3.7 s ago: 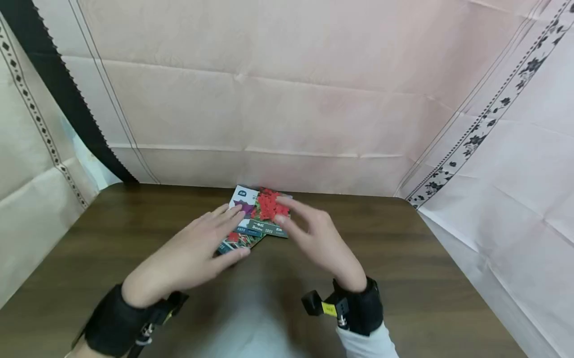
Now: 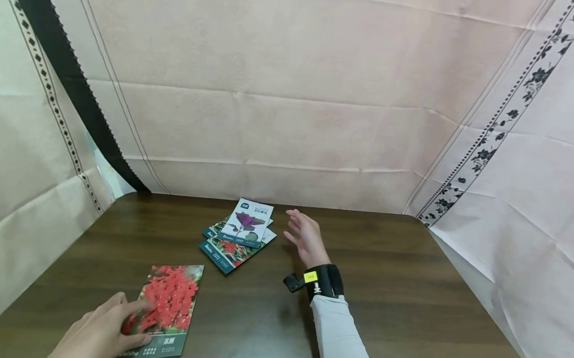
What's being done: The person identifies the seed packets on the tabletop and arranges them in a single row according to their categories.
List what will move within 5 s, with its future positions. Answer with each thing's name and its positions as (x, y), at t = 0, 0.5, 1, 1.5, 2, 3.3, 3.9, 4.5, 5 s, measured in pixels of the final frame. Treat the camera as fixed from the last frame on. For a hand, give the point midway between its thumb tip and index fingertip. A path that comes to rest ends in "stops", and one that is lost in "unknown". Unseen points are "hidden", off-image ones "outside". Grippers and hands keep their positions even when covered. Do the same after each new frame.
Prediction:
white seed packet with purple leaves: (246, 223) (246, 223) (244, 221) (249, 225) (249, 211) (228, 304) (222, 310) stops
left hand: (155, 322) (212, 224) (223, 229) (222, 235) (230, 209) (186, 307) (186, 310) (198, 247) (221, 229)
right hand: (290, 211) (284, 210) (280, 212) (280, 213) (283, 214) (224, 306) (217, 318) (242, 244) (246, 245)

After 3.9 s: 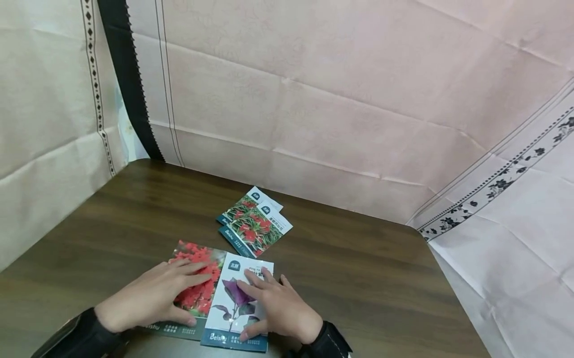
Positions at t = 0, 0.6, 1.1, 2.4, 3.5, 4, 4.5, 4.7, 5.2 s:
red balsam flower seed packet: (256, 230) (256, 230) (258, 231) (281, 247) (302, 307) stops
red balsam flower seed packet: (247, 207) (247, 207) (247, 207) (247, 207) (247, 207) (247, 207) (251, 214) (251, 214) (309, 237)
left hand: (205, 297) (221, 234) (238, 217) (250, 226) (237, 275) (235, 251) (237, 208) (234, 215) (278, 240)
right hand: (234, 307) (266, 237) (264, 237) (298, 235) (310, 302) (306, 302) (307, 304) (309, 301) (332, 245)

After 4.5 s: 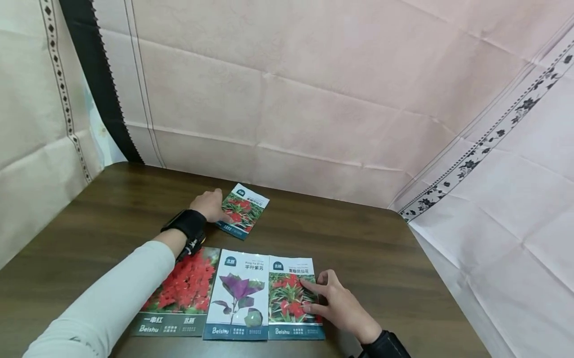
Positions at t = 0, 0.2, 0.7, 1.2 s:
red balsam flower seed packet: (240, 211) (240, 211) (302, 228) (363, 293)
left hand: (225, 206) (223, 213) (271, 233) (255, 256)
right hand: (301, 293) (304, 290) (322, 234) (370, 271)

